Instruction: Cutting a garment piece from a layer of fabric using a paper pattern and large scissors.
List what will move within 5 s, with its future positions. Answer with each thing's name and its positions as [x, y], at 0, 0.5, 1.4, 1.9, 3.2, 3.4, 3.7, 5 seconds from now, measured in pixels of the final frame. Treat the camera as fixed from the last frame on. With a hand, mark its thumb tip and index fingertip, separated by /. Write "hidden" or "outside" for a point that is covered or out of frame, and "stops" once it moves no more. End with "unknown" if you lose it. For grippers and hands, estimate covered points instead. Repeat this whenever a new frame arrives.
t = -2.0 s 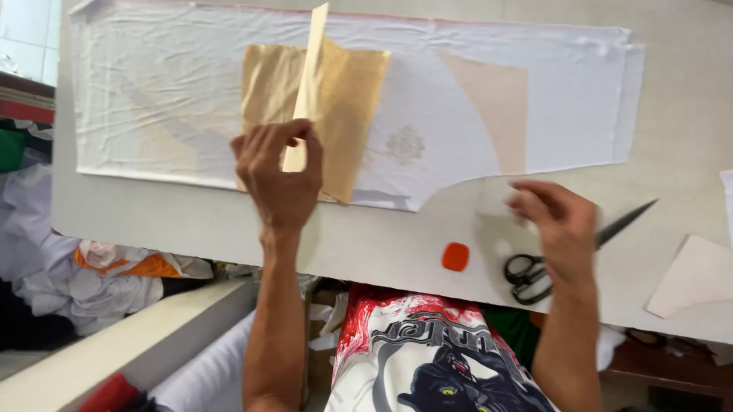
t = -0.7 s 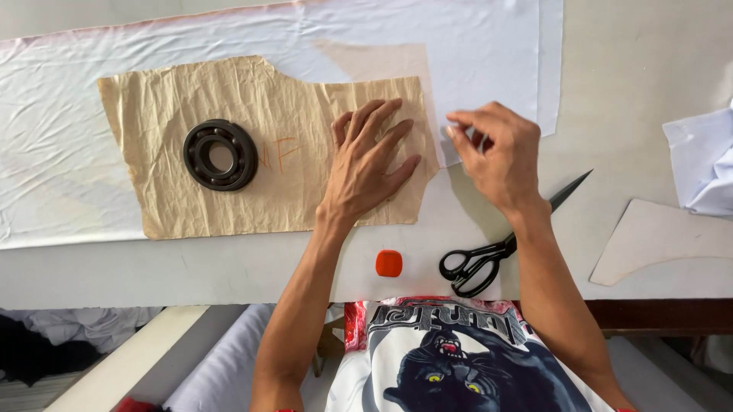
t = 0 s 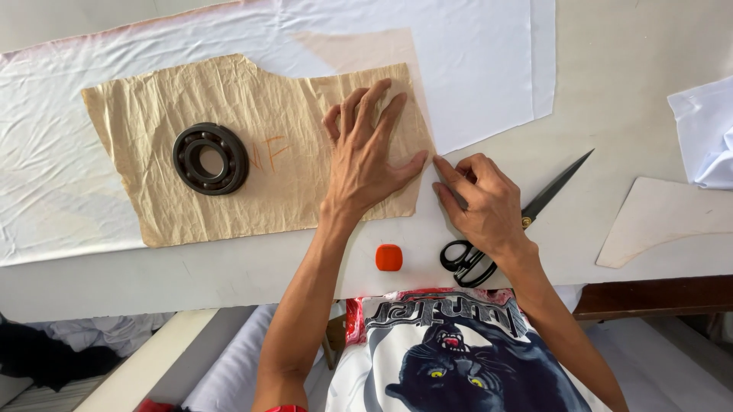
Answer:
large black scissors: [526, 220] [519, 227] [496, 257] [469, 241] [469, 228] [470, 227] [469, 221] [466, 208]
left hand: [424, 155]/[404, 101] [424, 157]/[406, 93] [422, 158]/[406, 92] [422, 156]/[404, 90] [425, 152]/[407, 87] stops
right hand: [443, 181]/[437, 161] [462, 241]/[486, 215] [488, 318]/[509, 272] [479, 299]/[483, 254] [464, 292]/[480, 243] [466, 291]/[481, 245] [462, 285]/[482, 236] [461, 271]/[477, 225]

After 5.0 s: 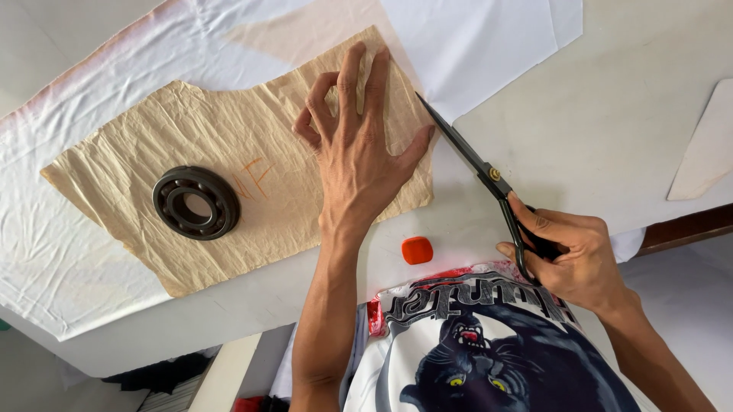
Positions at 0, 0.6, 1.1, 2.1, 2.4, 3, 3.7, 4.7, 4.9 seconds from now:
large black scissors: [493, 180] [488, 172] [483, 165] [471, 153] [471, 152] [463, 148] [455, 136] [444, 115] [443, 112]
right hand: [502, 250]/[510, 196] [498, 243]/[507, 187] [493, 237]/[499, 180] [480, 227]/[489, 165] [479, 227]/[488, 166] [469, 221]/[479, 160] [458, 210]/[470, 147] [452, 192]/[460, 125] [452, 191]/[460, 128]

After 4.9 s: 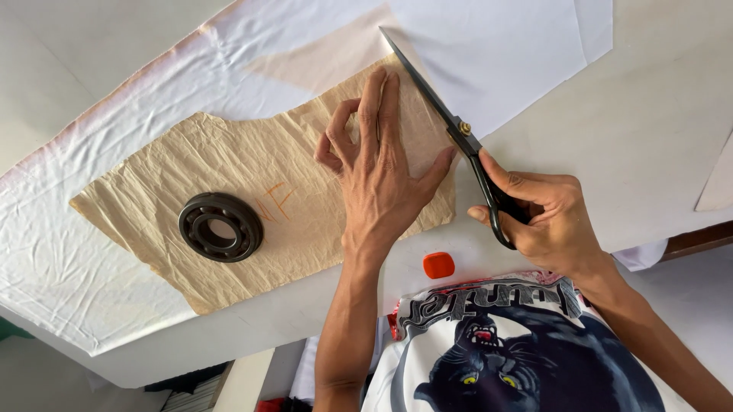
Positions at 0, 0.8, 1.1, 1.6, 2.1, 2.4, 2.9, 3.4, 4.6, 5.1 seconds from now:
large black scissors: [463, 135] [446, 120] [440, 108] [429, 93] [419, 82] [414, 70] [430, 45] [706, 14] [577, 47] outside
white fabric offcut: [504, 55] [504, 55] [504, 55] [504, 55] [504, 55] [504, 55] [504, 55] outside outside outside
left hand: [451, 151]/[393, 76] [446, 156]/[392, 78] [446, 153]/[393, 79] [444, 146]/[390, 79] [445, 146]/[391, 80] [442, 147]/[392, 80] [448, 151]/[390, 81] [581, 93]/outside [381, 122]/[375, 116] [383, 108]/[374, 96]
right hand: [472, 212]/[480, 152] [456, 201]/[460, 135] [457, 188]/[456, 128] [448, 177]/[449, 110] [435, 165]/[439, 101] [436, 153]/[435, 91] [462, 122]/[455, 58] outside/[715, 27] [658, 105]/[619, 43] outside

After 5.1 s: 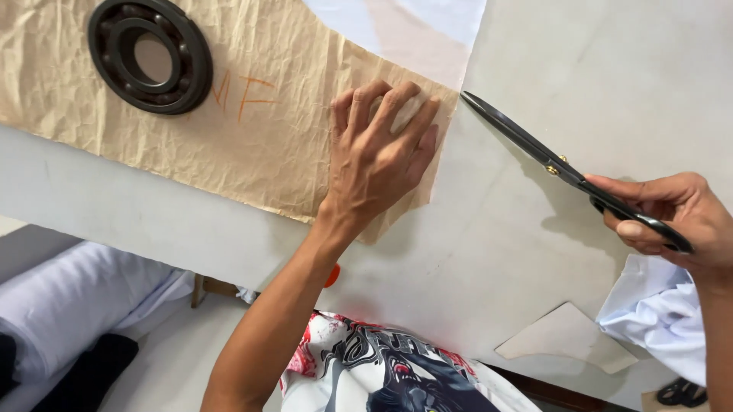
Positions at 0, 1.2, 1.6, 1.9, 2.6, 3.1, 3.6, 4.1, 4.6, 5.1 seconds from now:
large black scissors: [564, 171] [578, 148] [574, 143] [567, 136] [555, 132] [536, 125] [526, 120] [512, 119] [511, 123] [508, 128]
left hand: [426, 118]/[434, 103] [425, 112]/[428, 99] [424, 111]/[427, 97] [420, 106]/[426, 95] [414, 102]/[420, 94] [405, 98]/[420, 92] [400, 97]/[417, 93] [396, 98]/[415, 92] [402, 110]/[398, 87] [330, 48]/[302, 17]
right hand: [621, 233]/[593, 177] [632, 212]/[604, 149] [628, 210]/[599, 144] [618, 203]/[590, 137] [605, 200]/[577, 133] [583, 192]/[555, 125] [577, 187]/[547, 117] [560, 186]/[533, 117] [559, 194]/[532, 124] [553, 197]/[530, 129]

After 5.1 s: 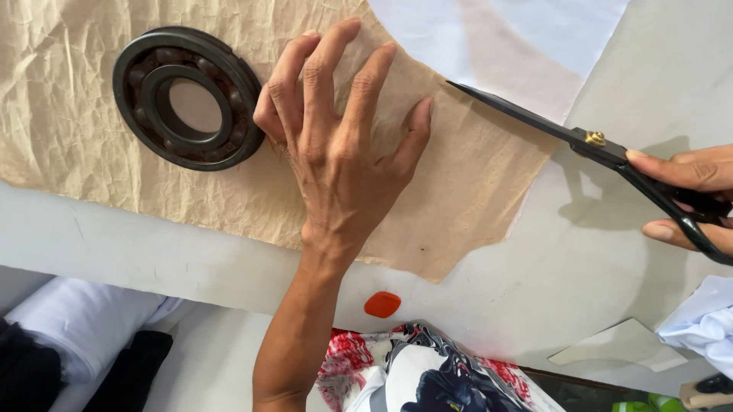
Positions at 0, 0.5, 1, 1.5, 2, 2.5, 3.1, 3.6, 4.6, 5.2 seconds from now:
large black scissors: [596, 147] [584, 155] [571, 151] [556, 155] [542, 158] [530, 164] [509, 161] [494, 165] [467, 159] [450, 163]
left hand: [422, 88]/[393, 54] [420, 97]/[358, 8] [421, 98]/outside [420, 98]/outside [416, 93]/outside [352, 47]/outside [380, 64]/outside [323, 17]/outside [356, 32]/outside [353, 23]/outside
right hand: [647, 228]/[628, 152] [633, 241]/[615, 159] [615, 239]/[598, 152] [591, 244]/[583, 157] [571, 243]/[568, 162] [561, 249]/[555, 168] [526, 248]/[533, 166] [508, 251]/[516, 167] [470, 233]/[483, 170] [447, 245]/[466, 182]

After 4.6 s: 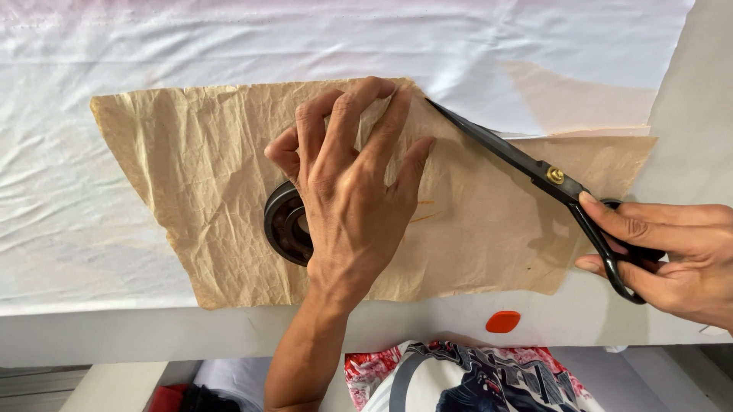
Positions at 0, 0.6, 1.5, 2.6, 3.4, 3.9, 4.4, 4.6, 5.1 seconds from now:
large black scissors: [555, 181] [538, 187] [515, 193] [496, 195] [481, 179] [473, 165] [460, 150] [459, 141] [611, 187]
left hand: [431, 128]/[411, 91] [426, 123]/[416, 91] [413, 117]/[406, 94] [415, 138]/[408, 85] [404, 137]/[403, 89] [392, 145]/[399, 89] [407, 162]/[403, 96] [413, 158]/[409, 94] [485, 53]/outside
right hand: [581, 249]/[578, 191] [559, 265]/[563, 204] [523, 271]/[540, 205] [491, 277]/[523, 214] [477, 262]/[503, 202] [468, 257]/[494, 186] [460, 243]/[482, 174] [459, 236]/[477, 169] [562, 284]/[625, 220]

